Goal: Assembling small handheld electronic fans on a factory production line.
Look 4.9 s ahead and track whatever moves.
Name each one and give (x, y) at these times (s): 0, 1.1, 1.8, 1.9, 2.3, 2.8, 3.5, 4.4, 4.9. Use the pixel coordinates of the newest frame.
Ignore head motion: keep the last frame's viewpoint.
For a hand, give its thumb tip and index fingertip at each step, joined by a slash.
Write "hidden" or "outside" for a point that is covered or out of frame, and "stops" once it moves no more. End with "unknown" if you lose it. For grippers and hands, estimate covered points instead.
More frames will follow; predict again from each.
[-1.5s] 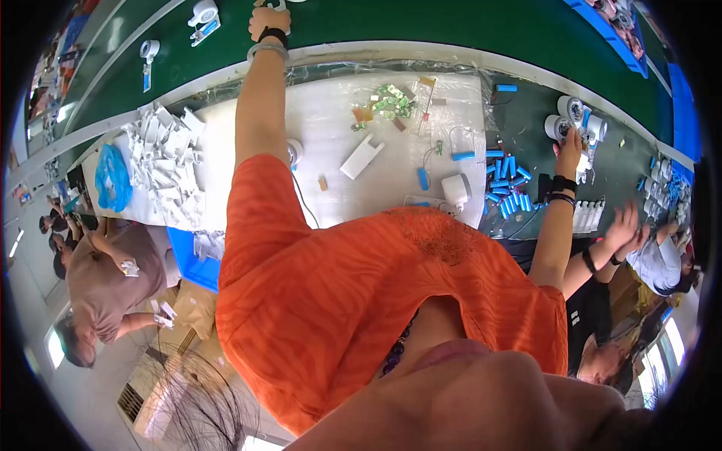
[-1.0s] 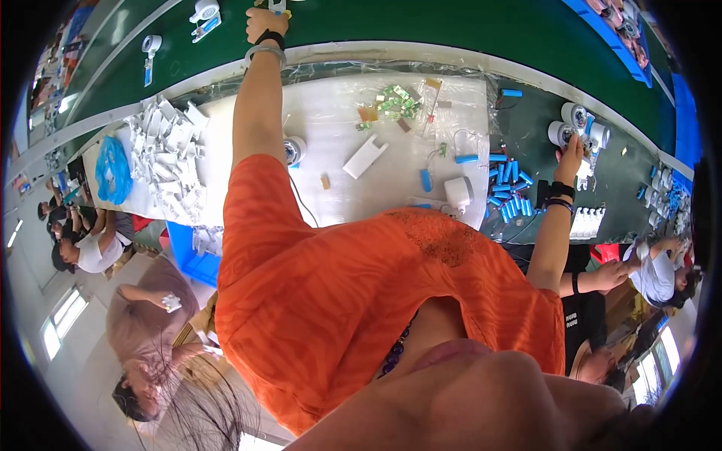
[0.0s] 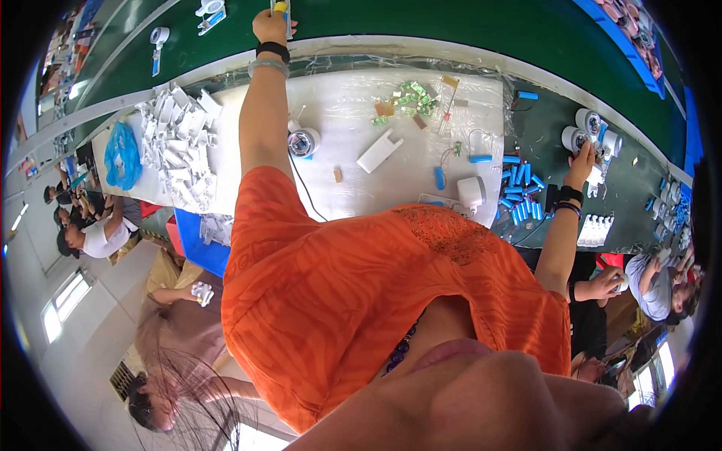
white handheld fan with blue battery: (283, 14) (394, 63) (483, 150) (489, 158) (483, 194) (497, 218) (494, 225) (484, 232) (468, 220)
left hand: (279, 10)/(283, 12) (386, 34)/(391, 32) (455, 150)/(472, 137) (463, 158)/(479, 140) (480, 183)/(490, 166) (477, 227)/(501, 207) (482, 238)/(499, 211) (474, 227)/(490, 220) (458, 236)/(471, 224)
right hand: (588, 142)/(585, 140) (523, 127)/(531, 108) (486, 193)/(479, 180) (486, 189)/(485, 182) (507, 212)/(517, 215) (494, 225)/(504, 232) (494, 232)/(505, 240) (513, 235)/(524, 222) (487, 196)/(478, 189)

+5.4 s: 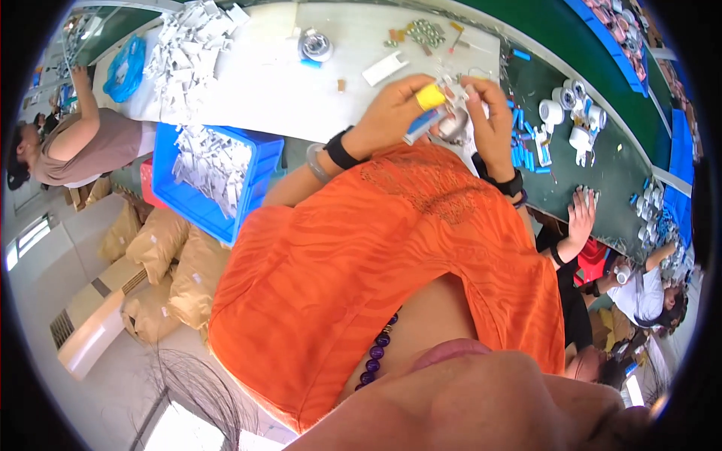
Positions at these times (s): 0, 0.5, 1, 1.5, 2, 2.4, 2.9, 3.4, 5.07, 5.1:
white handheld fan with blue battery: (444, 110) (450, 124) (455, 132) (353, 104) (235, 103) (216, 112) (203, 108) (217, 80) (232, 68) (230, 68)
left hand: (438, 95)/(450, 96) (449, 117)/(454, 112) (453, 138)/(456, 123) (346, 103)/(357, 95) (224, 101)/(237, 91) (206, 112)/(214, 101) (191, 111)/(200, 99) (190, 81)/(208, 67) (231, 84)/(242, 67) (230, 83)/(241, 66)
right hand: (467, 98)/(466, 85) (462, 131)/(466, 123) (466, 140)/(470, 135) (366, 107)/(359, 94) (245, 56)/(249, 62) (230, 71)/(224, 64) (226, 68)/(227, 66) (233, 90)/(224, 51) (195, 42)/(210, 56) (191, 44)/(205, 58)

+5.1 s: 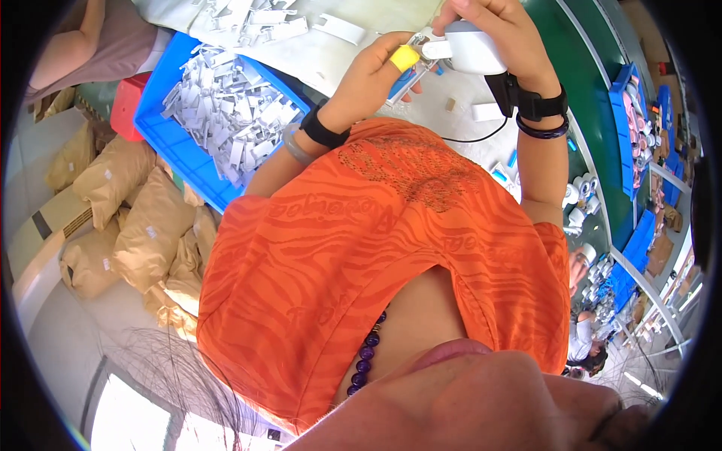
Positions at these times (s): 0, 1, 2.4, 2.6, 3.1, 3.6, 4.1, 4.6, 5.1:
white handheld fan with blue battery: (442, 51) (431, 43) (434, 44) (430, 40) (407, 41) (376, 47) (312, 51) (270, 58) (271, 31)
white plastic handle cover: (338, 28) (338, 28) (338, 28) (338, 28) (338, 28) (338, 28) (333, 27) (328, 26) (311, 42)
left hand: (405, 55)/(417, 42) (416, 54)/(420, 45) (414, 65)/(401, 44) (410, 63)/(400, 43) (393, 43)/(410, 36) (378, 16)/(403, 19) (319, 36)/(323, 23) (262, 43)/(270, 35) (272, 17)/(280, 11)
right hand: outside/(437, 19) outside/(441, 7) outside/(410, 14) outside/(409, 11) outside outside outside (335, 37)/(341, 19) (313, 63)/(321, 32)

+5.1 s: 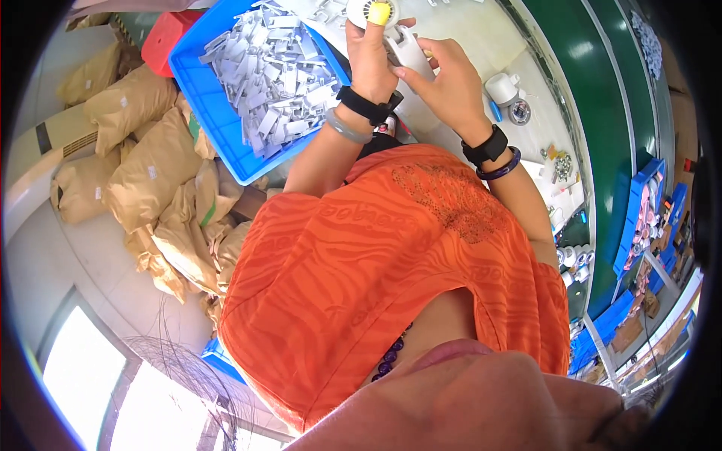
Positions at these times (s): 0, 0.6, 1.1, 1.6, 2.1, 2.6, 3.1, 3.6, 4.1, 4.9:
white handheld fan with blue battery: (384, 28) (414, 57) (429, 59) (464, 11) outside outside outside stops
white plastic handle cover: (411, 54) (427, 64) (437, 61) (463, 43) outside outside outside stops
white handheld fan with blue battery: hidden hidden hidden hidden hidden hidden hidden (563, 264) (594, 294) (552, 267)
left hand: (380, 9)/(386, 5) (413, 35)/outside (416, 21)/outside outside outside outside (549, 114)/(551, 115) (543, 212)/(543, 207) (566, 281)/(593, 266) (554, 272)/(562, 260)
right hand: (401, 73)/(418, 44) (420, 68)/(432, 42) (451, 64)/(430, 72) (513, 97)/(485, 93) (537, 202)/(524, 198) (512, 224)/(508, 216) (545, 279)/(547, 280) (555, 267)/(570, 261) (600, 320)/(608, 310) (550, 276)/(542, 269)

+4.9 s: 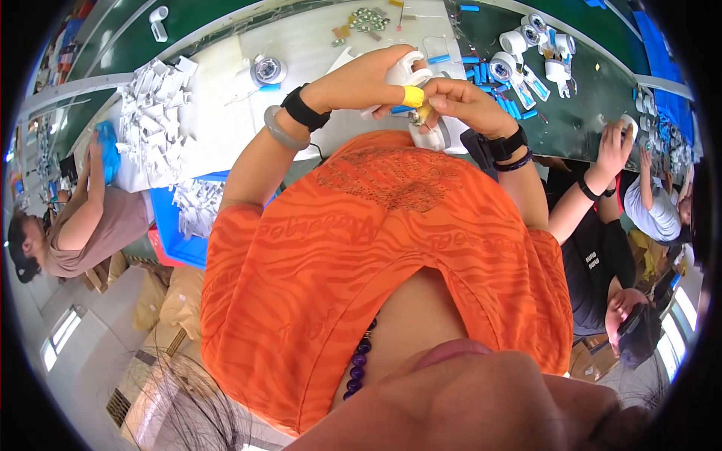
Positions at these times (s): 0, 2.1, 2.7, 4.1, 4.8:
white handheld fan with blue battery: (417, 96) (425, 70) (420, 68) outside outside
white handheld fan with blue battery: hidden (523, 62) (523, 62) (537, 81) (457, 48)
left hand: (415, 99)/(423, 74) (405, 75)/(427, 57) (414, 68)/(425, 53) outside (453, 67)/(451, 35)
right hand: (431, 105)/(419, 111) (431, 75)/(432, 64) (431, 79)/(431, 66) (507, 62)/(515, 61) (491, 37)/(486, 19)

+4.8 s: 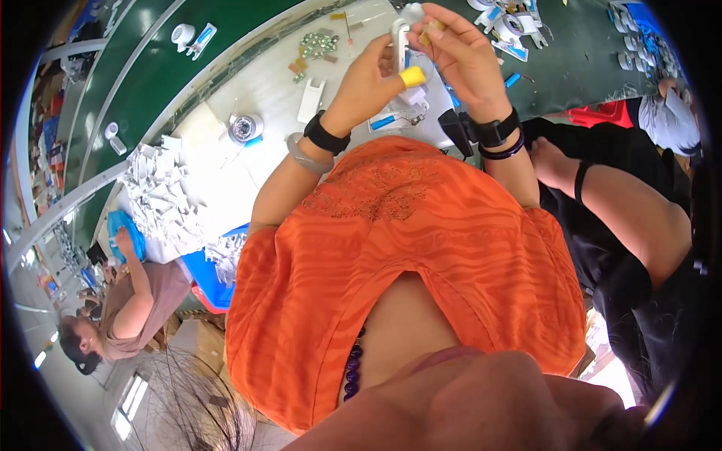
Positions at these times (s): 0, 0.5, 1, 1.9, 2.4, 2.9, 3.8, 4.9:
white handheld fan with blue battery: (406, 54) (377, 82) (368, 78) (348, 83) (344, 86) (337, 92) (239, 25) (199, 57)
left hand: (410, 75)/(398, 40) (363, 72)/(374, 52) (360, 79)/(373, 59) (362, 96)/(376, 64) (371, 95)/(373, 75) (368, 88)/(373, 62) (213, 23)/(230, 17) (327, 51)/(335, 37)
right hand: (435, 31)/(423, 11) (400, 83)/(395, 74) (387, 106)/(391, 98) (390, 82)/(383, 73) (389, 84)/(385, 74) (388, 86)/(384, 76) (481, 47)/(494, 44) (473, 40)/(474, 34)

